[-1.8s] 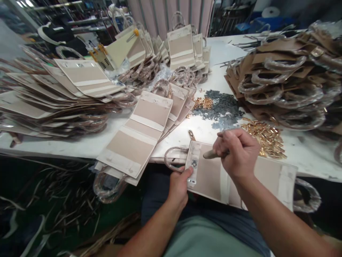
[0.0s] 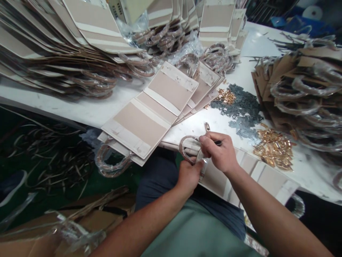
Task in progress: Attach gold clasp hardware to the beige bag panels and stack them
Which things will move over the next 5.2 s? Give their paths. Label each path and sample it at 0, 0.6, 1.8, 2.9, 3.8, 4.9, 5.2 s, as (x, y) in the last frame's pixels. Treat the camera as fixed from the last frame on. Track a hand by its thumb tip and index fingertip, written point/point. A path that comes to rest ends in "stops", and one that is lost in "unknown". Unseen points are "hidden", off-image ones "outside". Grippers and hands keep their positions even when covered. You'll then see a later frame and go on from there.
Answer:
beige bag panel with handles: (240, 180) (244, 179) (243, 183) (235, 176) (236, 178) (232, 183) (231, 184)
small metal hand tool: (211, 147) (231, 156) hidden hidden hidden (219, 143) (219, 144)
small grey metal backing plate: hidden hidden hidden hidden (240, 131) (208, 144) (208, 145)
left hand: (207, 160)/(207, 164) (208, 161)/(208, 161) (205, 160)/(214, 147) (203, 154)/(210, 143) stops
right hand: (200, 138)/(207, 154) (234, 146)/(233, 163) (216, 150)/(213, 149) (211, 150)/(211, 151) (246, 131)/(242, 131) (212, 146)/(210, 147) (212, 148)/(210, 149)

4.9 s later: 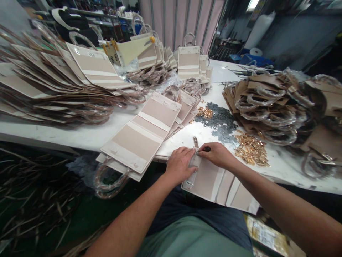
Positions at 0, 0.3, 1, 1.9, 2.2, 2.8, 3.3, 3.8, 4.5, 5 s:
small metal hand tool: (206, 149) (206, 150) (206, 149) (205, 149) (205, 148) (222, 149) (214, 142) (204, 135) (205, 143) (208, 143)
left hand: (196, 168)/(197, 150) (197, 168)/(197, 150) (197, 168)/(196, 150) (195, 154)/(193, 143) (196, 152)/(192, 154) (198, 151)/(196, 153) (197, 151)/(194, 153) (197, 152)/(195, 153) (197, 150)/(194, 154) (196, 149)/(193, 154)
right hand: (201, 153)/(199, 154) (201, 155)/(200, 156) (201, 153)/(200, 155) (201, 154)/(202, 153) (201, 154)/(201, 153) (233, 129)/(229, 143) (208, 134)/(210, 146) (196, 126)/(201, 140) (206, 129)/(213, 144) (206, 131)/(211, 145)

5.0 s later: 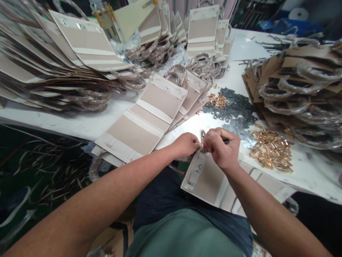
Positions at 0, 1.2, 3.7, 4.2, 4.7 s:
beige bag panel with handles: (231, 186) (239, 193) (74, 36) stops
beige bag panel with handles: (144, 119) (144, 119) (143, 125) (175, 195) (175, 218)
small metal hand tool: (215, 144) hidden (230, 146) hidden hidden
left hand: (201, 144)/(197, 150) (201, 184)/(205, 167) (157, 80)/(151, 79) (207, 162)/(196, 136) (228, 225)/(225, 188)
right hand: (214, 128)/(219, 146) (239, 169)/(234, 163) (225, 145)/(223, 149) unknown

